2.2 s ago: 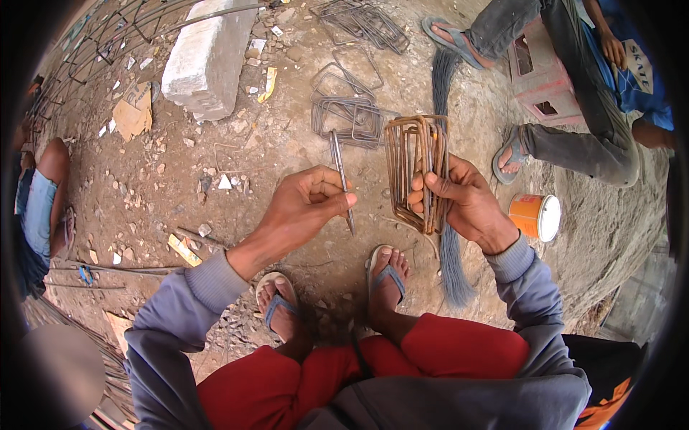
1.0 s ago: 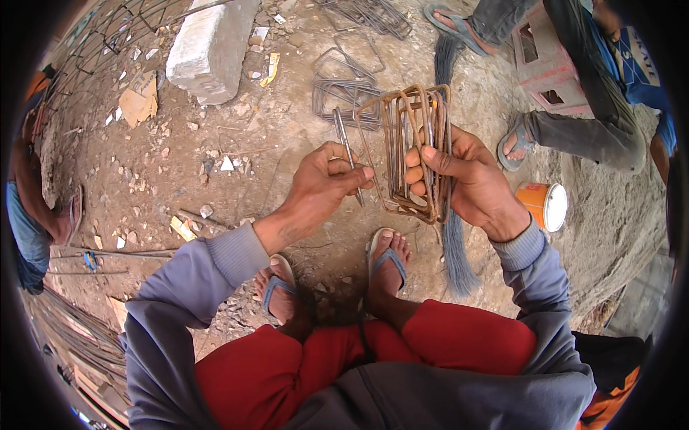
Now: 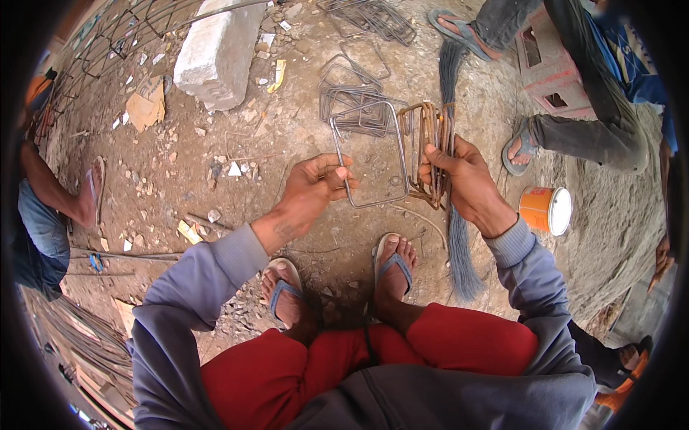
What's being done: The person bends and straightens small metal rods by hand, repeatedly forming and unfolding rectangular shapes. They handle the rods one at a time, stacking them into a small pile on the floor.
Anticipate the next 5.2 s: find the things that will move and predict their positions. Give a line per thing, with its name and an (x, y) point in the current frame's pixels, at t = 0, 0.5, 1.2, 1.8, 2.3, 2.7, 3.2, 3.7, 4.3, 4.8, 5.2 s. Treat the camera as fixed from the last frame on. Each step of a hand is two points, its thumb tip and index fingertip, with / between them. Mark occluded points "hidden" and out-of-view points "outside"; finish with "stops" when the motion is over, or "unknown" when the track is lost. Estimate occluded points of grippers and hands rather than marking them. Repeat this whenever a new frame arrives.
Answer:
thick bundle of rusty rectangular stirrups: (426, 154) (426, 183) (478, 209) (462, 184) (448, 178) (449, 182) (436, 187) (421, 205) (445, 216) (461, 227) (458, 212)
rectangular steel stirrup: hidden (386, 111) (409, 106) (404, 150) (374, 183) (384, 175) (418, 207) hidden hidden hidden hidden
rectangular steel stirrup: hidden hidden hidden hidden hidden hidden hidden hidden hidden (359, 108) (386, 101)
left hand: (349, 170)/(351, 164) (376, 183)/(377, 174) (375, 114)/(382, 109) (359, 161)/(364, 156) (370, 208)/(370, 194) (350, 197)/(368, 181) (363, 184)/(398, 190) (399, 197)/(416, 190) (350, 134)/(357, 122) (346, 130)/(354, 124) (362, 99)/(374, 90)
right hand: (427, 146)/(425, 146) (436, 182)/(431, 176) (487, 208)/(483, 203) (470, 176)/(466, 175) (456, 170)/(452, 168) (458, 175)/(454, 171) (443, 191)/(437, 180) (421, 213)/(413, 196) (451, 226)/(449, 207) (465, 232)/(464, 215) (464, 214)/(462, 200)

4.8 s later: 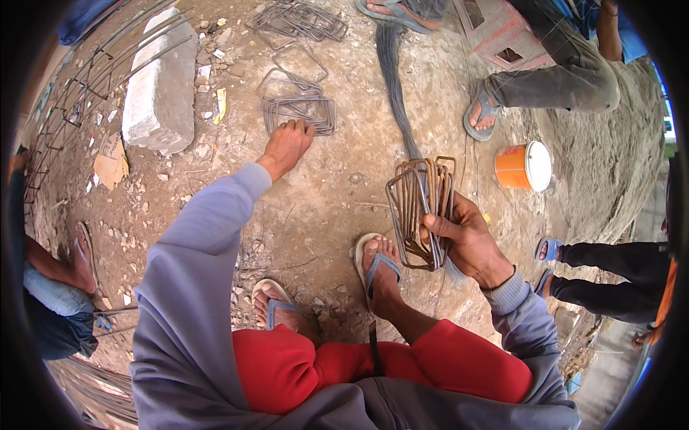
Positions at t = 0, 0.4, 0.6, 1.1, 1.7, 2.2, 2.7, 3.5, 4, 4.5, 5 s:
thick bundle of rusty rectangular stirrups: (422, 213) (415, 198) (415, 188) (393, 181) (372, 183) (377, 180) (377, 173) (378, 188) (409, 210) (406, 201) (378, 186)
rectangular steel stirrup: (304, 116) (322, 104) (330, 98) (316, 182) (333, 213) (327, 193) (332, 188) hidden hidden hidden hidden
rectangular steel stirrup: hidden hidden hidden (291, 118) (291, 118) (291, 118) (291, 118) (291, 118) (300, 115) (296, 125) (312, 198)
left hand: (296, 141)/(303, 133) (297, 108)/(306, 97) (296, 106)/(303, 97) (319, 191)/(324, 180) (336, 222)/(336, 213) (310, 207)/(316, 197) (304, 207)/(313, 193) (316, 156)/(310, 142) (287, 130)/(297, 120) (270, 128)/(274, 120) (297, 195)/(310, 192)
right hand: (426, 217)/(423, 199) (420, 199)/(417, 184) (422, 187)/(418, 171) (398, 177)/(393, 165) (373, 182)/(372, 173) (380, 180)/(377, 169) (379, 174)/(376, 162) (378, 196)/(377, 178) (404, 217)/(407, 201) (403, 208)/(407, 193) (382, 191)/(383, 175)

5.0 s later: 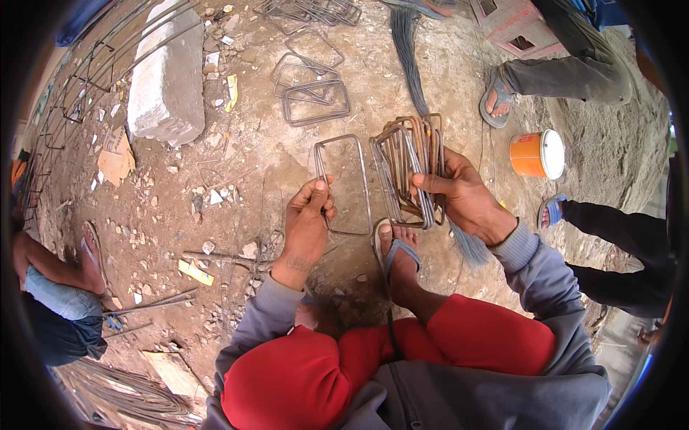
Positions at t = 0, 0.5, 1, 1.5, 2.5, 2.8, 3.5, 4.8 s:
thick bundle of rusty rectangular stirrups: (409, 172) (405, 169) (396, 189) (418, 210) (529, 250) (559, 266) (624, 329) hidden
small bunch of grey steel stirrups: (314, 95) (314, 95) (314, 95) (314, 95) (314, 95) (314, 95) (314, 95) (317, 125)
left hand: (322, 182)/(334, 179) (327, 186)/(336, 175) (368, 214)/(391, 211) (389, 206)/(398, 209) (333, 127)/(336, 105) (307, 110)/(308, 98) (300, 135)/(303, 123) (306, 145)/(309, 136)
right hand: (414, 178)/(413, 161) (408, 177)/(407, 159) (398, 203)/(387, 178) (409, 220)/(400, 197) (529, 244)/(532, 235) (567, 269)/(566, 261) (645, 335)/(643, 321) unknown

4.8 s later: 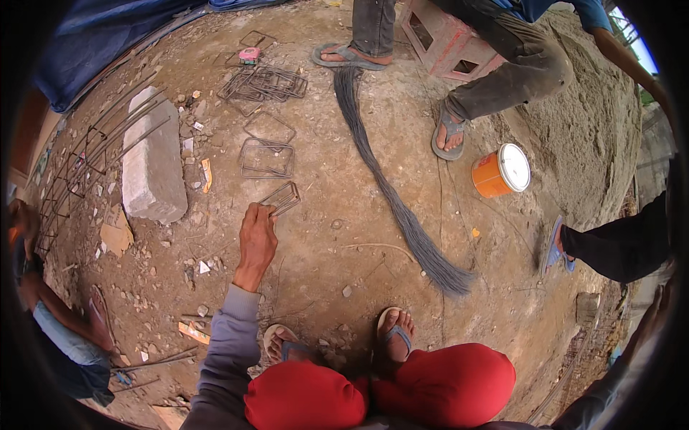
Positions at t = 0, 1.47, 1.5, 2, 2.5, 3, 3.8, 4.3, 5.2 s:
small bunch of grey steel stirrups: (277, 200) (283, 149) (279, 144) (273, 148) (332, 232) (369, 268) (358, 274) (355, 268) (350, 270)
left hand: (271, 218)/(271, 210) (277, 173)/(282, 156) (275, 170)/(281, 152) (263, 163)/(274, 148) (327, 223)/(322, 211) (368, 274)/(367, 271) (359, 277)/(354, 272) (359, 273)/(350, 264) (355, 274)/(346, 267)

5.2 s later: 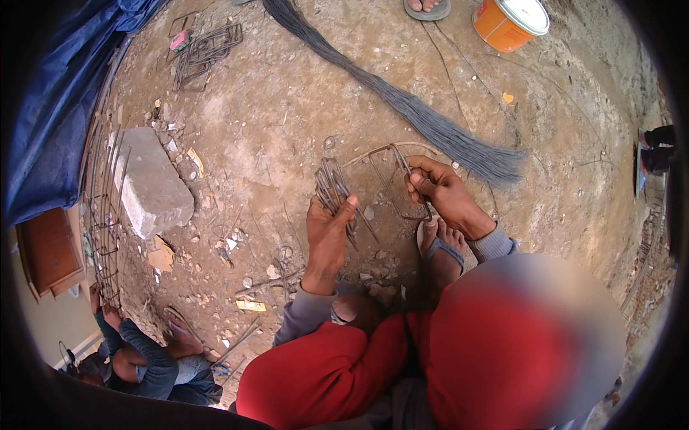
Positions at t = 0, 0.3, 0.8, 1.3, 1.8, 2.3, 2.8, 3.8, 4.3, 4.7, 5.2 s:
small bunch of grey steel stirrups: (338, 198) (340, 198) (343, 197) (345, 208) (329, 202) (340, 195) (347, 198) (343, 211) (314, 191) (316, 204) (313, 214)
left hand: (354, 197)/(343, 192) (347, 196)/(341, 185) (352, 200)/(344, 186) (332, 196)/(340, 193) (322, 197)/(326, 188) (355, 198)/(342, 189) (345, 196)/(345, 189) (355, 231)/(349, 222) (321, 187)/(314, 189) (312, 212)/(307, 198) (310, 200)/(304, 196)
right hand: (411, 175)/(401, 166) (414, 180)/(399, 170) (401, 172)/(396, 177) (413, 203)/(399, 196) (379, 232)/(360, 219) (369, 228)/(362, 207) (370, 219)/(368, 223) (391, 198)/(404, 190) (387, 211)/(399, 202) (394, 192)/(403, 189) (408, 176)/(396, 175)

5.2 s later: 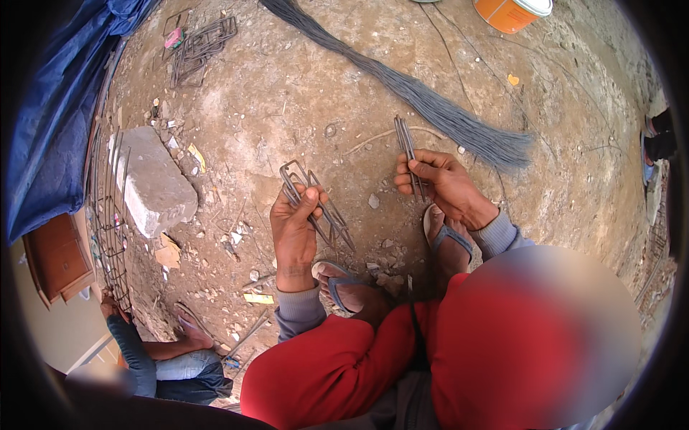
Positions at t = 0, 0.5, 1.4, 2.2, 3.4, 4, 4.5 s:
small bunch of grey steel stirrups: (315, 204) (344, 197) (347, 193) (367, 181) (389, 172) (381, 190) (384, 177)
left hand: (311, 190)/(305, 186) (341, 179)/(336, 179) (342, 173)/(331, 174) (366, 183)/(366, 181) (364, 217)/(384, 213) (366, 198)/(363, 190) (349, 213)/(347, 210)
right hand: (413, 162)/(400, 162) (412, 174)/(399, 172) (380, 212)/(373, 213) (383, 196)/(380, 196) (397, 183)/(388, 184) (377, 215)/(382, 206) (375, 190)/(377, 186)

